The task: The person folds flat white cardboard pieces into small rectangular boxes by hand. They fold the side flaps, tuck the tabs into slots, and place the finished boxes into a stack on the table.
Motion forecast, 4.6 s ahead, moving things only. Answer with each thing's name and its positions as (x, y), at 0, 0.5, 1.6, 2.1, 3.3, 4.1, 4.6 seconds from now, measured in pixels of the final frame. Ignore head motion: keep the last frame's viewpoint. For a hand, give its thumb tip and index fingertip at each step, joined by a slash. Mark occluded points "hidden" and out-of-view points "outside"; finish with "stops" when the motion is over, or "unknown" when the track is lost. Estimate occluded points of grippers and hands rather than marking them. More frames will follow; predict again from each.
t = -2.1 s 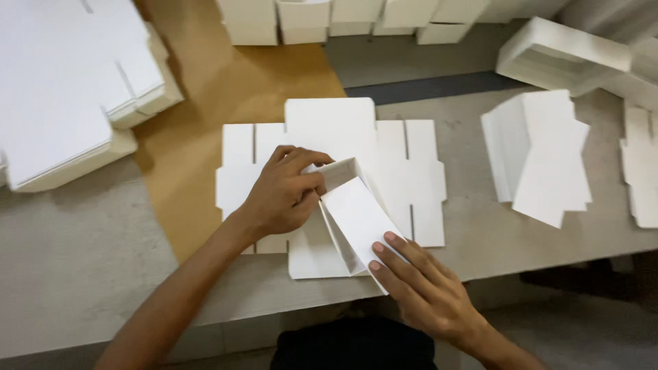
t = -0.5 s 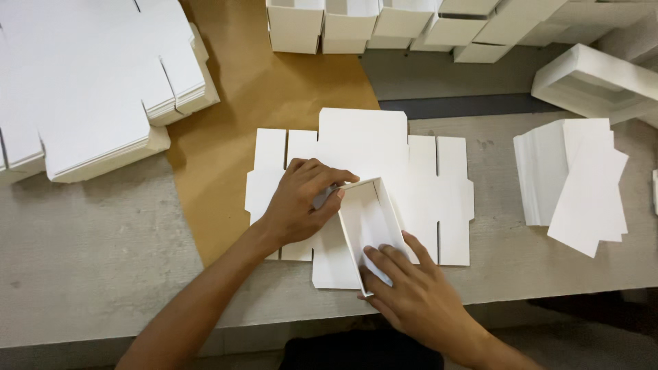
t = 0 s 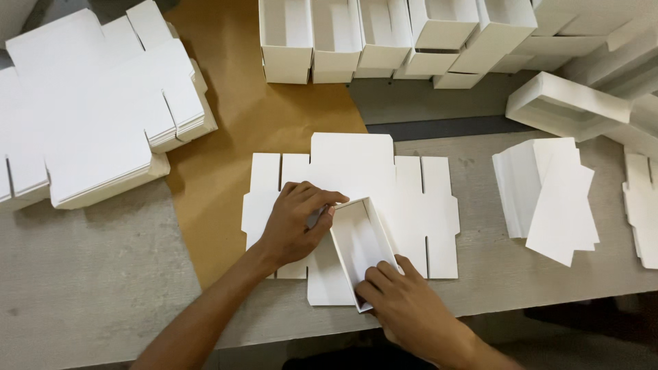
white folded cardboard box: (364, 252) (400, 176) (392, 44) stops
white rectangular insert card: (367, 254) (407, 187) hidden hidden hidden hidden hidden
white die-cut cardboard box blank: (351, 213) (351, 213) (350, 217) (349, 215) (350, 197) (353, 202) (352, 204)
left hand: (331, 209)/(345, 204) (316, 200)/(310, 165) (354, 261)/(353, 217) (347, 310)/(363, 268) (312, 247)/(330, 218) (336, 231)/(337, 216) (331, 234)/(326, 210)
right hand: (378, 306)/(364, 296) (432, 243)/(427, 238) (388, 120)/(386, 71) (378, 310)/(373, 252) (392, 248)/(386, 229) (346, 231)/(354, 210) (342, 239)/(350, 204)

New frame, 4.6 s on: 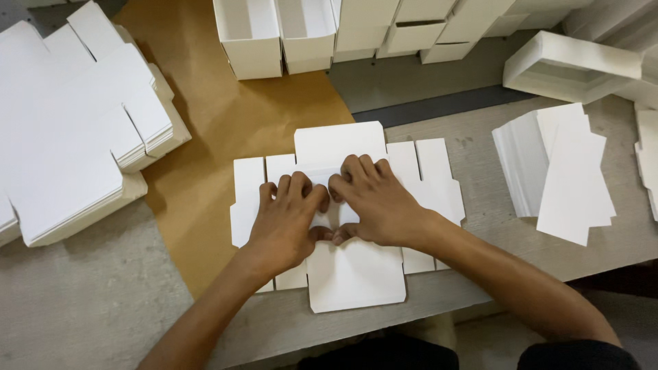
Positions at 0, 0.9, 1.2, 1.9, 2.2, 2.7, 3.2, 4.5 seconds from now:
white die-cut cardboard box blank: (347, 200) (352, 214) (351, 217) (349, 216) (349, 214) (349, 215) (350, 216) (348, 207)
left hand: (328, 235)/(319, 211) (316, 264)/(323, 264) (314, 284)/(321, 277) (335, 266)/(319, 232) (333, 266)/(325, 245) (344, 276)/(335, 247) (336, 265)/(343, 251) (324, 234)/(328, 192)
right hand: (340, 239)/(343, 202) (426, 244)/(408, 252) (414, 267)/(397, 261) (384, 259)/(397, 208) (336, 280)/(346, 224) (393, 269)/(400, 214) (367, 277)/(372, 242) (362, 242)/(360, 192)

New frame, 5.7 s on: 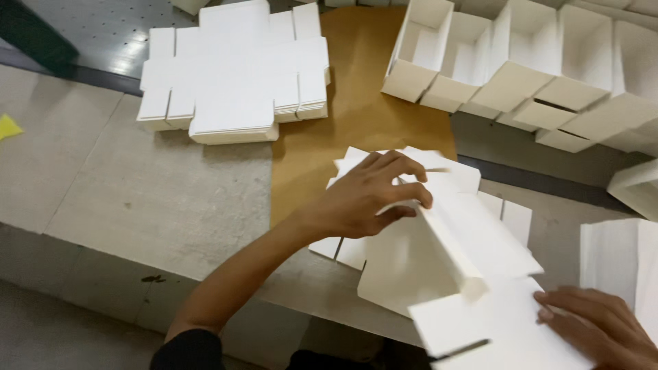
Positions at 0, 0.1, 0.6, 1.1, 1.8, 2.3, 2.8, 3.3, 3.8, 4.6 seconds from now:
white die-cut cardboard box blank: (478, 252) (470, 247) (430, 236) (429, 235) (427, 222) (427, 217) (428, 215) (430, 215) (430, 221) (432, 213)
left hand: (413, 210)/(422, 207) (416, 205)/(428, 202) (437, 313)/(438, 270) (410, 305)/(409, 250) (416, 297)/(388, 271) (397, 239)/(411, 202) (400, 240)/(410, 204) (407, 254)/(411, 213) (406, 256)/(410, 204) (396, 292)/(394, 286)
right hand: outside/(540, 308) outside/(523, 311) (472, 343)/(451, 284) (468, 326)/(431, 280) (438, 284)/(431, 275) (426, 252)/(448, 187) (394, 276)/(417, 202) (406, 272)/(422, 203) (442, 275)/(469, 209) (447, 312)/(434, 292)

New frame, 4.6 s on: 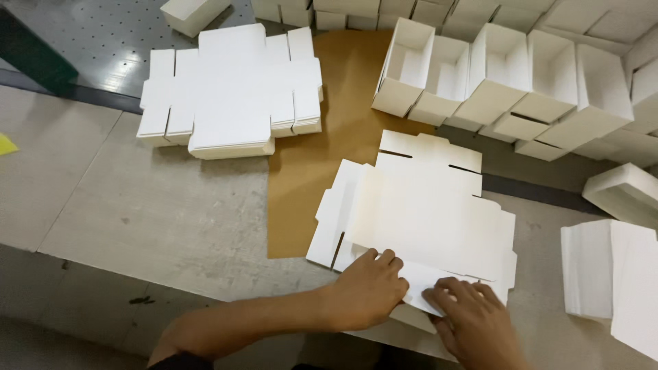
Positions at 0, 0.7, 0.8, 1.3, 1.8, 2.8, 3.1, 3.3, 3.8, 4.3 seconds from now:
white die-cut cardboard box blank: (424, 221) (422, 213) (424, 213) (423, 215) (421, 214) (419, 211) (417, 209) (417, 209) (422, 212) (435, 224)
left hand: (392, 298)/(390, 293) (402, 284)/(418, 229) (398, 279)/(411, 232) (397, 281)/(408, 246) (392, 269)/(412, 242) (409, 276)/(394, 262) (400, 245)/(406, 218) (400, 243)/(403, 211) (399, 242)/(409, 224) (357, 214)/(378, 219)
right hand: (442, 317)/(428, 297) (398, 296)/(418, 236) (390, 293)/(418, 236) (421, 299)/(431, 236) (424, 291)/(425, 237) (434, 274)/(418, 266) (425, 248)/(419, 226) (410, 258)/(420, 215) (438, 261)/(457, 224) (480, 304)/(490, 244)

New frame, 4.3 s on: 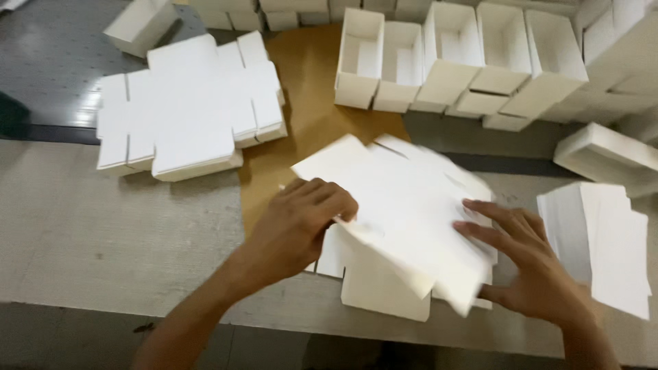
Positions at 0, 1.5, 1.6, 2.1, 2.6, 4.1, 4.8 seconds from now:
white die-cut cardboard box blank: (403, 216) (391, 226) (392, 222) (390, 215) (390, 217) (396, 219) (396, 220)
left hand: (323, 218)/(343, 221) (351, 250)/(340, 249) (360, 245)/(340, 244) (358, 237)/(357, 224) (358, 240)/(354, 206) (376, 243)/(374, 240) (377, 250)/(377, 241)
right hand: (461, 288)/(460, 228) (424, 260)/(419, 250) (419, 253)/(417, 249) (383, 251)/(391, 229) (413, 261)/(430, 222) (387, 267)/(392, 221) (426, 268)/(439, 223)

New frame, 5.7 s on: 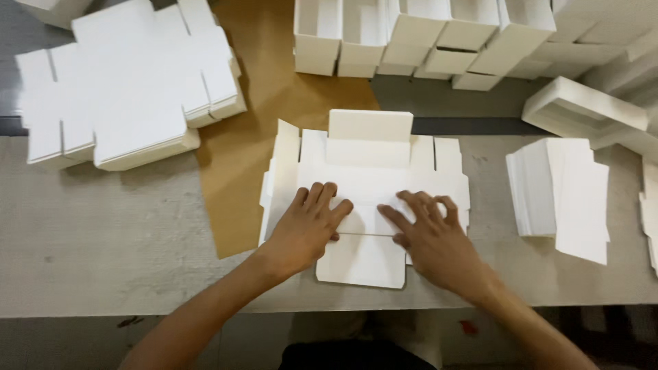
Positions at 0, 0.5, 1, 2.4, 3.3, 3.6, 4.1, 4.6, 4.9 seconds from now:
white die-cut cardboard box blank: (367, 193) (367, 189) (367, 183) (374, 179) (354, 183) (349, 184) (352, 184) (367, 171) (367, 168)
left hand: (335, 238)/(344, 213) (347, 229)/(354, 214) (345, 196)/(358, 176) (315, 178)/(331, 184) (342, 245)/(342, 207) (342, 238)/(339, 184) (342, 237)/(336, 184) (339, 229)/(344, 233) (358, 260)/(345, 245)
right hand: (396, 240)/(384, 212) (373, 243)/(379, 212) (387, 199)/(384, 191) (439, 295)/(452, 243) (376, 237)/(361, 229) (361, 219)/(357, 169) (377, 243)/(373, 168) (401, 225)/(385, 224) (389, 256)/(376, 238)

